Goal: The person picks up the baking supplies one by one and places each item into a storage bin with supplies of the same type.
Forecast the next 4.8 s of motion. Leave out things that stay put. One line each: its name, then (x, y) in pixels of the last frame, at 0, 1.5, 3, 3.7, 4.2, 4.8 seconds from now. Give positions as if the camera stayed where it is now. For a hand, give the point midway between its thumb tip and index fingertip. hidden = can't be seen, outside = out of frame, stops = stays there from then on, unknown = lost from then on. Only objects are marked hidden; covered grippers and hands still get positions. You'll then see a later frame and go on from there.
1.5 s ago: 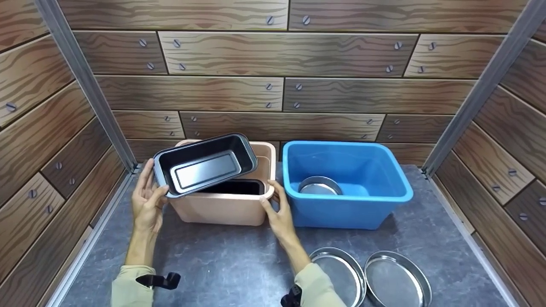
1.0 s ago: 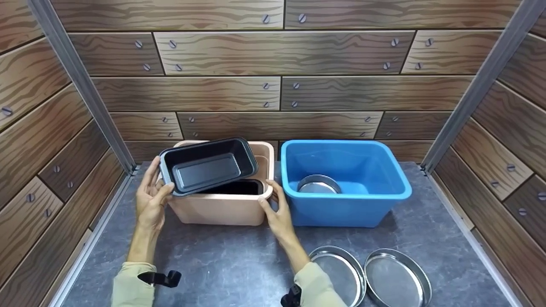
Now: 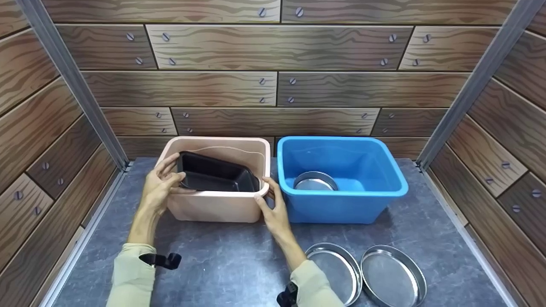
right hand: (269, 190) (269, 189) (333, 213) (374, 224) (406, 236) (431, 252)

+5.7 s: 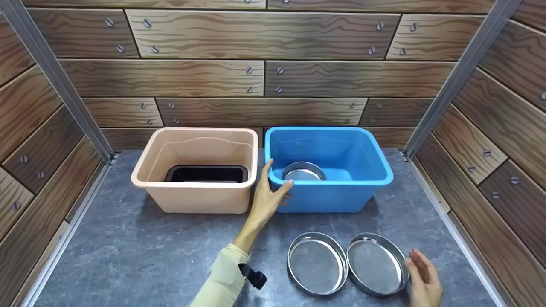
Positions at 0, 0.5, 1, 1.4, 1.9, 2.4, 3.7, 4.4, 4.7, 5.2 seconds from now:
round metal sieve: (377, 264) (377, 264) (376, 264) (375, 262) (377, 256) (377, 247) hidden (354, 188) (349, 180) (340, 173)
right hand: (414, 254) (405, 256) stops

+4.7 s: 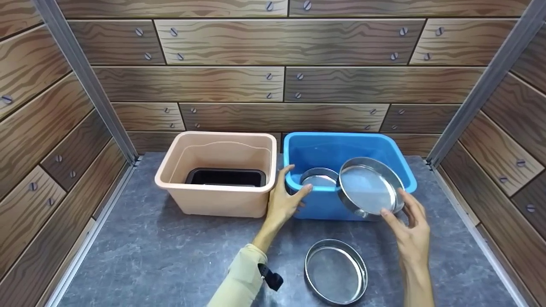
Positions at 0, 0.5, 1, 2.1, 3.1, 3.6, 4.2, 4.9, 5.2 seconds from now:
round metal sieve: (370, 188) (362, 180) (354, 173) (347, 164) (340, 169) (340, 172) (325, 177) stops
right hand: (395, 203) (386, 192) (379, 183) (367, 169) (356, 171) (355, 171) (363, 171) (381, 195) (386, 204)

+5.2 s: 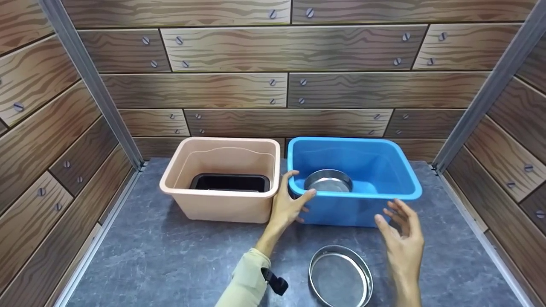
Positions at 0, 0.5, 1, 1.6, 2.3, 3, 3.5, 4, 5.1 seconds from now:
round metal sieve: (340, 277) (340, 277) (340, 277) (340, 277) (340, 277) (340, 276) (346, 274) (347, 268) (340, 259)
right hand: (391, 210) (392, 226) (389, 239) (383, 250) (371, 262) (361, 265) (365, 261) stops

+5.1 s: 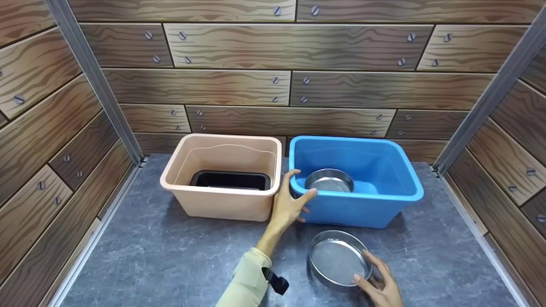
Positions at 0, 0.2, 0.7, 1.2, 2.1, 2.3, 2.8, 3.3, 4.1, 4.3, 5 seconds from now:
round metal sieve: (340, 259) (340, 259) (343, 256) (346, 252) (353, 226) (356, 221) (362, 209) (375, 192) (372, 173) (371, 171) (368, 169)
right hand: (364, 260) (366, 260) (369, 260) (374, 256) (385, 232) (388, 228) (394, 219) (406, 202) (400, 182) (397, 180) (391, 173)

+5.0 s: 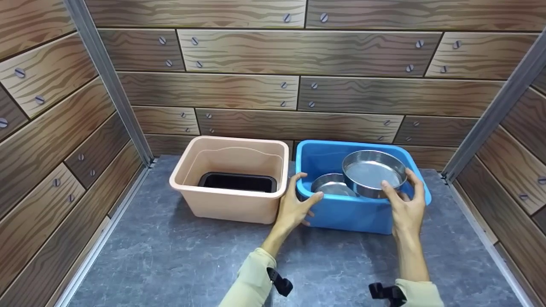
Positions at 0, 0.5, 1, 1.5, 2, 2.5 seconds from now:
round metal sieve: (375, 174) (377, 171) (375, 183) (371, 189) stops
left hand: (322, 187) (322, 187) (322, 187) (321, 187) (320, 186) (308, 192)
right hand: (398, 179) (398, 177) (397, 180) (396, 181) (394, 184) (395, 192)

